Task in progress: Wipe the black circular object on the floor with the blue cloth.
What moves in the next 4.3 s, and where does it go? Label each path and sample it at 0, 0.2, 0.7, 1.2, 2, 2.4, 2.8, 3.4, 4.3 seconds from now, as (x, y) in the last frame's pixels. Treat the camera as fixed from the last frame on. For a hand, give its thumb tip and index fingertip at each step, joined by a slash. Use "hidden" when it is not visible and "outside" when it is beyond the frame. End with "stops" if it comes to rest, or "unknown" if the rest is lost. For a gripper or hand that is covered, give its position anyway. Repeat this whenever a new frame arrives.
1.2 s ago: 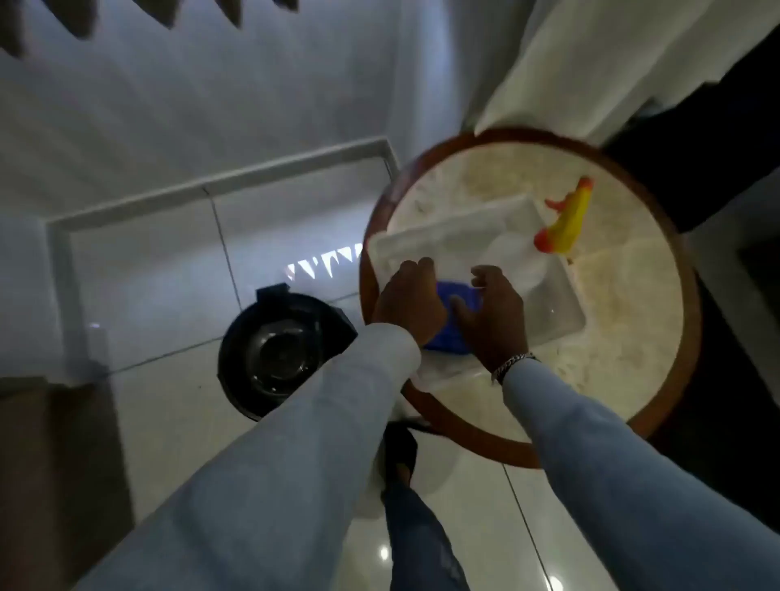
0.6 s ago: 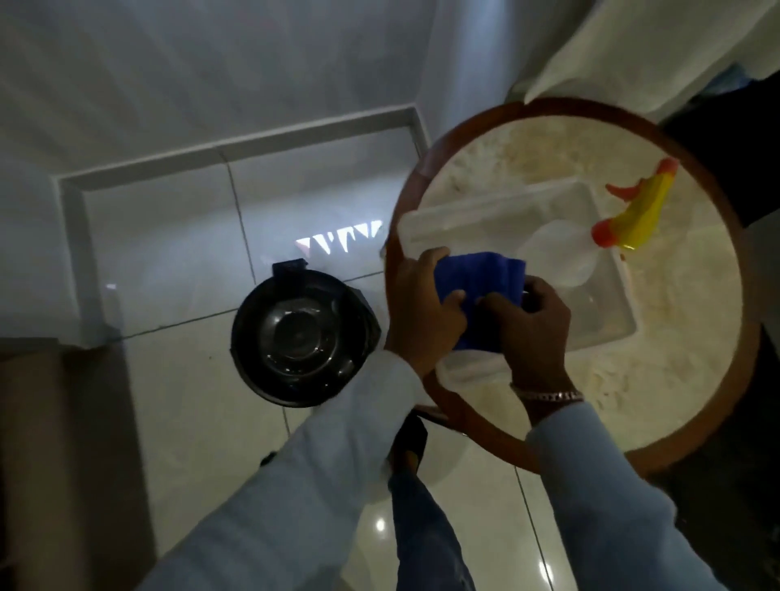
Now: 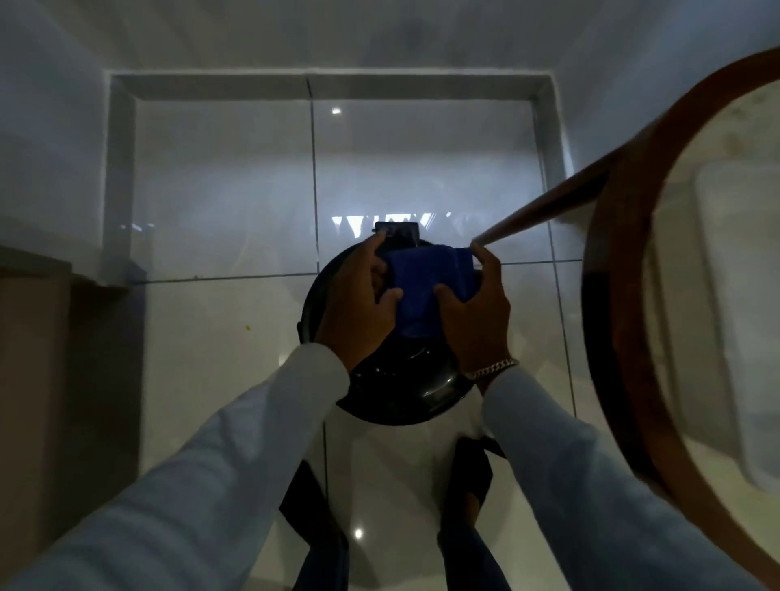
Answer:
blue cloth: (428, 288) (434, 299) (436, 348) (435, 338) (415, 318) (405, 333) (400, 329) (400, 334) (387, 380)
left hand: (401, 289)/(380, 235) (386, 355)/(354, 259) (375, 389)/(366, 276) (374, 389)/(366, 276) (376, 386)/(365, 277) (376, 382)/(365, 277) (379, 379)/(366, 278) (389, 382)/(362, 282) (419, 394)/(395, 349)
right hand: (439, 285)/(472, 244) (445, 288)/(465, 252) (405, 369)/(425, 321) (406, 367)/(427, 320) (384, 329)/(396, 294) (371, 351)/(381, 312) (363, 344)/(376, 306) (447, 299)/(449, 268) (433, 303)/(434, 268)

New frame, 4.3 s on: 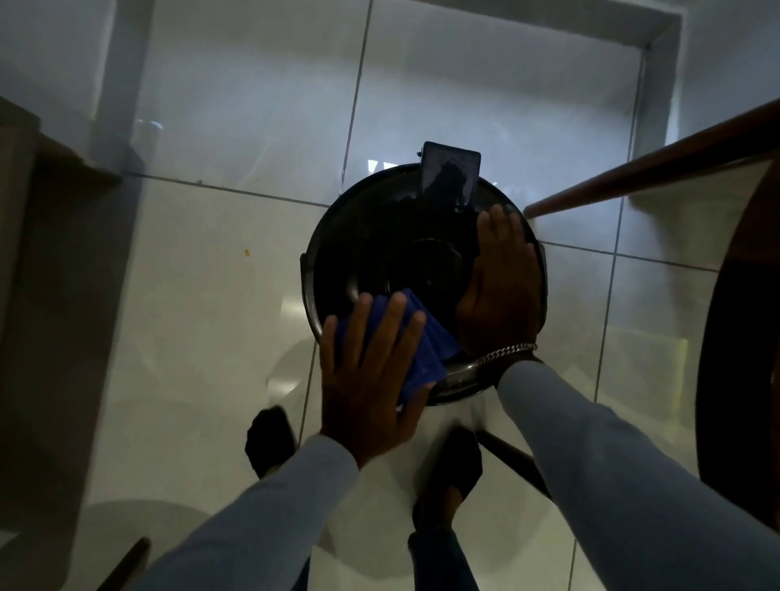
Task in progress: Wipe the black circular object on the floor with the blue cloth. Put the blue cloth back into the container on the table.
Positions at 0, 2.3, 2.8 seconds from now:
blue cloth: (392, 345) (316, 305) hidden
left hand: (428, 372)/(412, 308) (458, 188)/(450, 185) unknown
right hand: (474, 261)/(487, 215) (280, 306)/(363, 298) unknown

